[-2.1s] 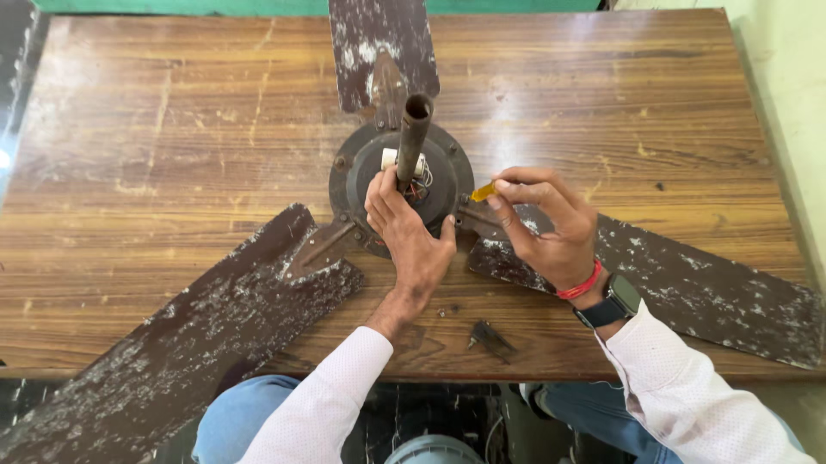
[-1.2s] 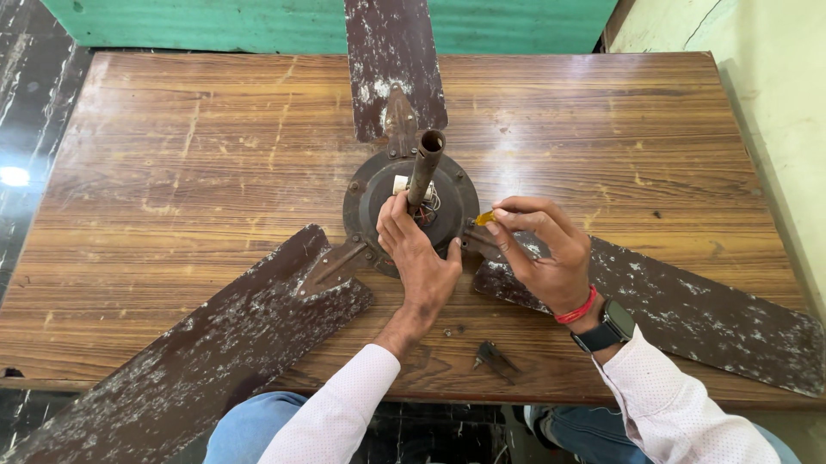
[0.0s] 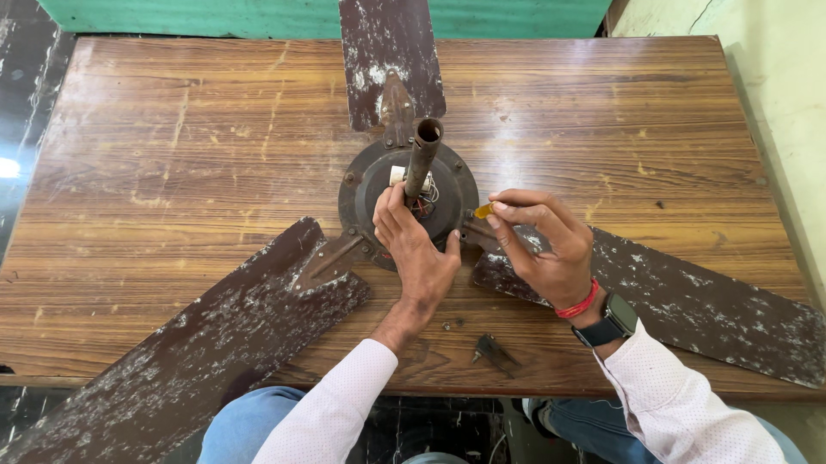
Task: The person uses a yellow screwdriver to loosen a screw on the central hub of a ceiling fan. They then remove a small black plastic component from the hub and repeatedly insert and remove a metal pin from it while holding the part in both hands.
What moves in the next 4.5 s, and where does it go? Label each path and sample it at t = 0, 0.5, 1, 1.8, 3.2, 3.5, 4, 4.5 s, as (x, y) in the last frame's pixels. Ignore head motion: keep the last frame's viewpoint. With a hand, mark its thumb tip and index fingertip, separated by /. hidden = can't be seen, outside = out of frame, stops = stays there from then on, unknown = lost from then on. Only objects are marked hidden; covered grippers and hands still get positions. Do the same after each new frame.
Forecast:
left hand: (455, 232)/(404, 183) (455, 233)/(401, 183) (454, 232)/(403, 183) (457, 231)/(410, 180) (448, 215)/(414, 161) (449, 218)/(417, 157) (452, 219)/(421, 163) (454, 219)/(421, 162)

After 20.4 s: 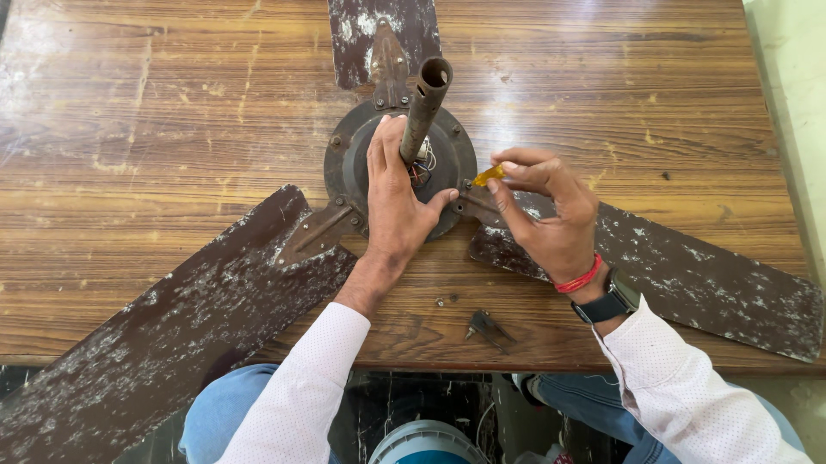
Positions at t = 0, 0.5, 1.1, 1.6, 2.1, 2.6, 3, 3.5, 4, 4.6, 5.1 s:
yellow screwdriver: (489, 175) (490, 175) (490, 176) (491, 179) (513, 170) (497, 264) (499, 314) (511, 299) (524, 284) stops
brown three-blade ceiling fan: (400, 169) (400, 169) (400, 169) (400, 169) (400, 169) (398, 181) (403, 167) (400, 163) (406, 153) stops
black shackle clamp: (488, 326) (488, 326) (488, 326) (488, 326) (488, 326) (488, 326) (488, 326) (488, 326) (496, 304) (509, 288) (506, 275)
metal pin: (440, 302) (440, 302) (440, 302) (440, 302) (440, 302) (440, 302) (440, 302) (440, 302) (440, 302) (440, 302) (453, 289)
left hand: (457, 194)/(409, 120) (458, 193)/(410, 119) (458, 194)/(410, 120) (457, 193)/(412, 121) (456, 195)/(408, 118) (453, 200)/(403, 123) (442, 206)/(397, 116) (429, 191)/(382, 120) (430, 193)/(387, 121) (427, 225)/(404, 172) (459, 293)/(458, 271)
right hand: (492, 185)/(507, 173) (493, 184)/(505, 167) (495, 183)/(508, 164) (489, 185)/(504, 177) (516, 163)/(538, 151) (488, 274)/(483, 251) (500, 321)/(495, 300) (487, 323)/(489, 298) (487, 332)/(482, 296) (491, 311)/(483, 276) (499, 276)/(493, 243)

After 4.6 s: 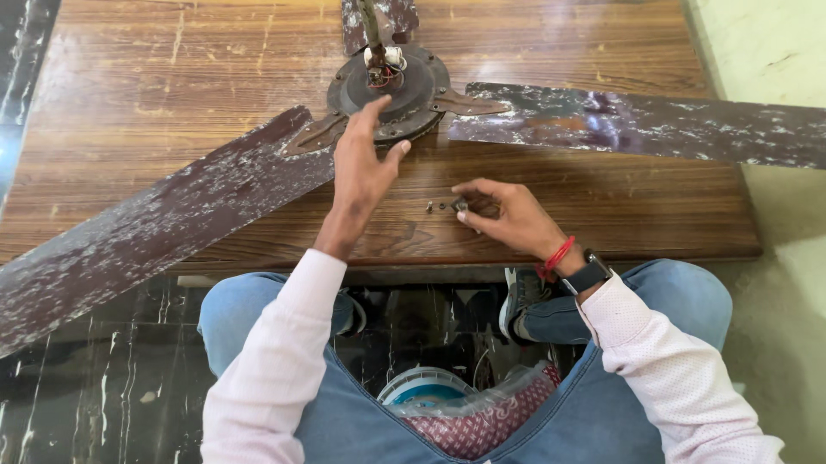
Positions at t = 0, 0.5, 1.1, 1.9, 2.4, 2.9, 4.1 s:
black shackle clamp: (478, 204) (474, 191) (467, 182) (464, 187) (420, 107) outside outside
metal pin: (430, 206) (430, 209) (452, 179) (455, 168) (518, 97) (475, 11) outside
left hand: (404, 149)/(384, 101) (437, 218)/(435, 199) (450, 171)/(454, 176) (454, 170)/(460, 169) (421, 115)/(398, 82) outside outside
right hand: (460, 217)/(453, 190) (465, 185)/(460, 158) (463, 181)/(467, 150) (465, 176)/(459, 150) (510, 103)/(508, 77) (492, 10)/outside outside

